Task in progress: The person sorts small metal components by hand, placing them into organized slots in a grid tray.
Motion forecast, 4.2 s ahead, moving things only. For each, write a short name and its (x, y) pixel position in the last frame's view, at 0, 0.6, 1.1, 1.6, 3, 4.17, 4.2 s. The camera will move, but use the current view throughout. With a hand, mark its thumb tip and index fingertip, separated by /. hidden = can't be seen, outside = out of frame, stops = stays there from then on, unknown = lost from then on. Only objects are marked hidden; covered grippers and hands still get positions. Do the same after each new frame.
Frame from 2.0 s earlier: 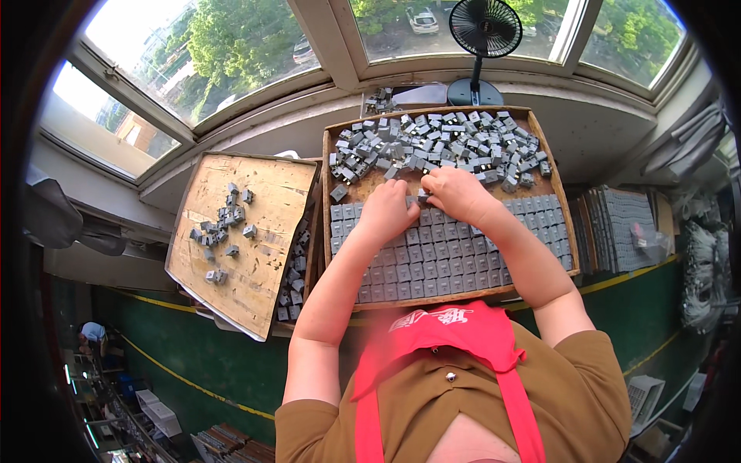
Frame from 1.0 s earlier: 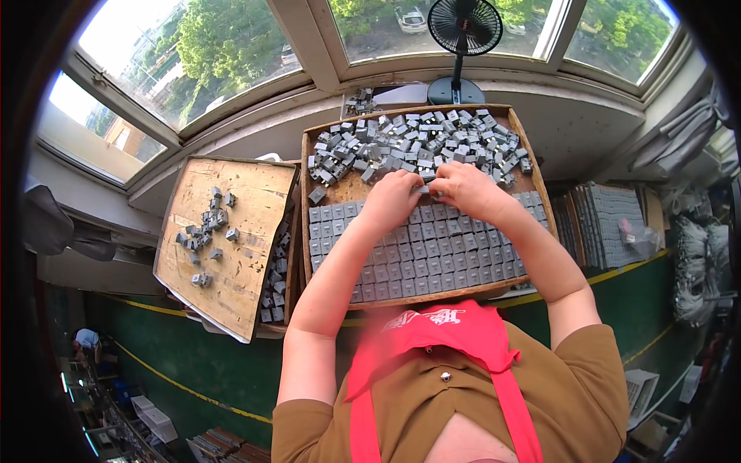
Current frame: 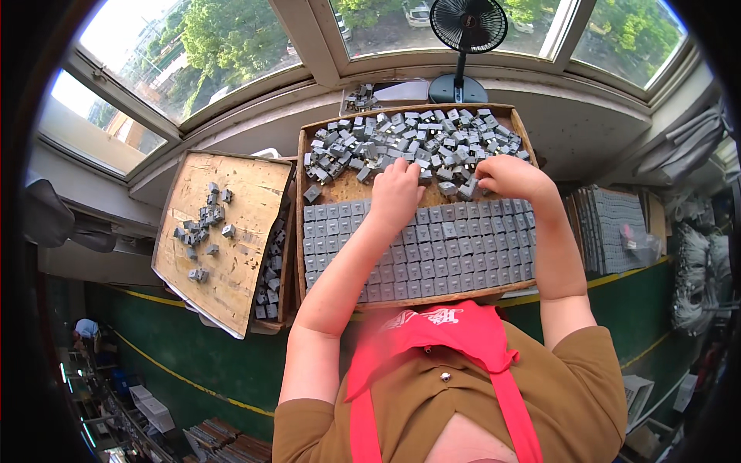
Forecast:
small grey cube component: hidden hidden hidden (443, 181) (460, 190) hidden hidden
left hand: (421, 186)/(417, 172) (421, 189)/(414, 185) (426, 200)/(419, 191) (434, 199)/(426, 190) (464, 197)/(452, 187) (476, 194)/(463, 185) (474, 194)/(461, 185)
right hand: (480, 183)/(481, 179) (447, 200)/(451, 191) (442, 190)/(446, 185) (454, 185)/(456, 172) (495, 208)/(492, 199) (495, 192)/(492, 181) (495, 191)/(493, 180)

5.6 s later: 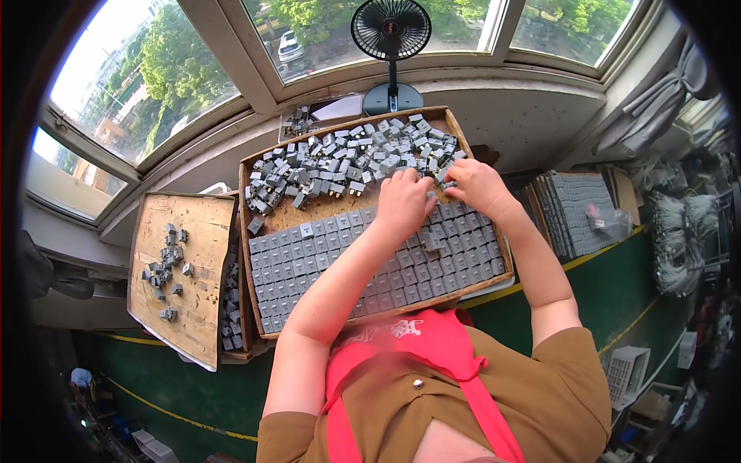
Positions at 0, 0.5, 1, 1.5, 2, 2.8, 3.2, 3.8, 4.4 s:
small grey cube component: hidden (459, 178) (443, 195) hidden hidden hidden hidden hidden hidden
small grey cube component: hidden hidden hidden (451, 175) (456, 191) (454, 192) hidden hidden hidden
small grey cube component: hidden hidden hidden hidden hidden hidden (458, 156) (470, 185) (471, 187)
left hand: (433, 199)/(426, 188) (432, 202)/(420, 196) (433, 202)/(421, 196) (446, 199)/(433, 190) (452, 196)/(443, 184) (459, 198)/(441, 186) (467, 197)/(451, 182) (460, 200)/(447, 191) (463, 199)/(453, 185)
right hand: (449, 190)/(452, 177) (461, 186)/(465, 173) (443, 188)/(449, 180) (457, 179)/(456, 165) (469, 177)/(467, 166) (466, 172)/(471, 170) (469, 161)/(466, 155) (477, 182)/(476, 173) (477, 178)/(472, 175)

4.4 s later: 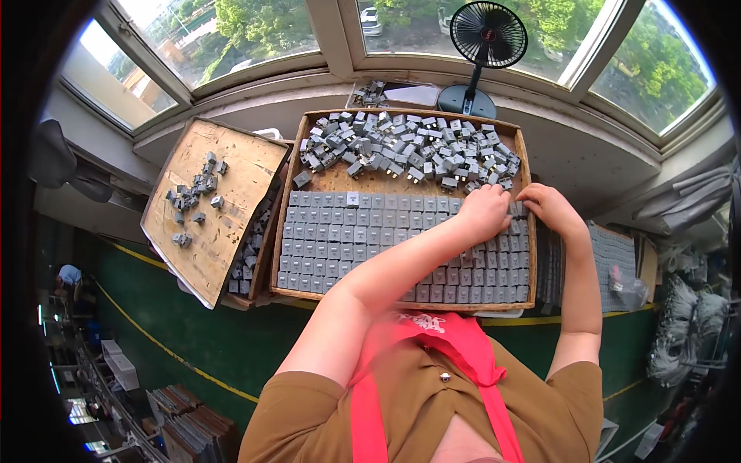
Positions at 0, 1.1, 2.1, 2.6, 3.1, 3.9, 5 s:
small grey cube component: hidden (357, 177) (322, 164) hidden hidden hidden hidden
left hand: (507, 217)/(501, 201) (316, 176)/(316, 169) (331, 186)/(319, 176) (324, 186)/(317, 177) (321, 185)/(315, 176) (336, 183)/(340, 171) (340, 188)/(335, 182)
right hand: (526, 202)/(522, 198) (364, 187)/(360, 168) (328, 168)/(333, 161) (327, 168)/(327, 159) (323, 168)/(324, 163) (369, 170)/(366, 164) (382, 72)/(383, 80)

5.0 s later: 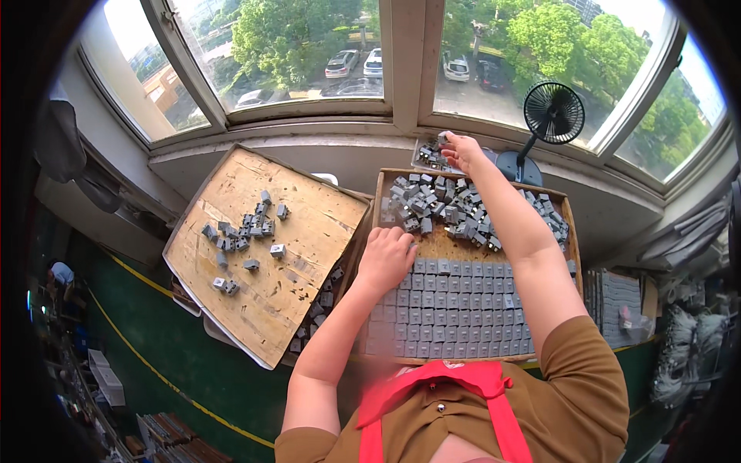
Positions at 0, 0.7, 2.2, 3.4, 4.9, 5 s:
left hand: (415, 246)/(409, 239) (596, 240)/(603, 228) (427, 242)/(421, 234) (450, 245)/(441, 235) (452, 246)/(449, 232) (458, 245)/(454, 231)
right hand: (446, 129)/(444, 137) (465, 133)/(461, 137) (451, 223)/(448, 218) (449, 222)/(447, 211) (481, 247)/(486, 236) (478, 251)/(484, 237)

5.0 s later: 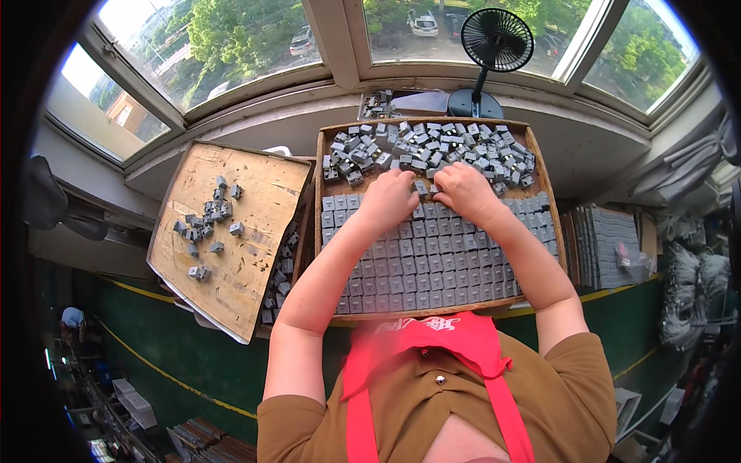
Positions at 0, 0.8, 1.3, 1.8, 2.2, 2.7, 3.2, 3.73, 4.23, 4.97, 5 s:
handful of grey cube components: hidden hidden hidden hidden hidden hidden hidden hidden hidden (401, 144) (384, 148)
left hand: (414, 193)/(409, 180) (429, 199)/(417, 187) (442, 189)/(442, 176) (448, 182)/(446, 169) (454, 193)/(447, 179) (460, 201)/(450, 183) (464, 197)/(448, 191) (467, 196)/(452, 192) (468, 195)/(453, 191) (479, 195)/(464, 192) (480, 191)/(467, 187)
right hand: (438, 197)/(441, 181) (454, 193)/(453, 178) (475, 189)/(479, 178) (465, 193)/(473, 182) (467, 192)/(475, 180) (468, 180)/(482, 176) (461, 179)/(464, 148) (463, 176)/(463, 149) (466, 175)/(462, 148) (418, 132)/(409, 116) (397, 136)/(389, 123)

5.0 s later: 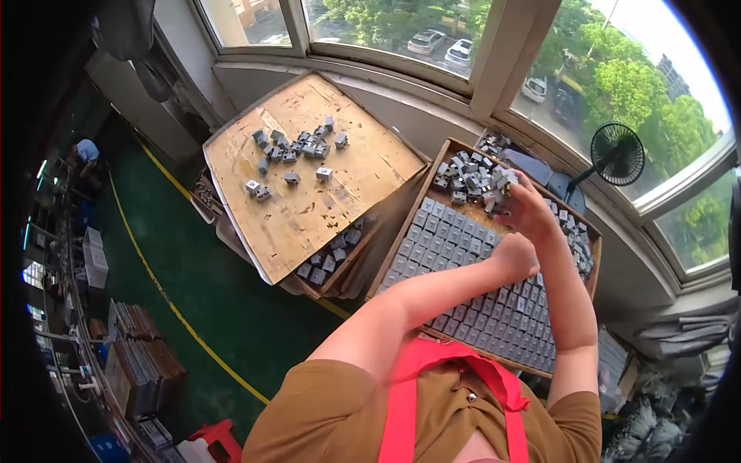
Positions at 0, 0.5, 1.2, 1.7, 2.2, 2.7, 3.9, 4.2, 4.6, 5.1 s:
handful of grey cube components: (501, 190) (335, 170) stops
small grey cube component: hidden hidden hidden hidden hidden (557, 248) (541, 267) (542, 268) hidden hidden
right hand: (514, 186)/(508, 170) (386, 124)/(388, 140) (551, 270)/(557, 263) (552, 264)/(558, 259) (549, 273)/(553, 268) (555, 253)/(560, 239) (545, 273)/(552, 263) (569, 279)/(574, 276) (558, 281)/(565, 276) (558, 269)/(558, 265)

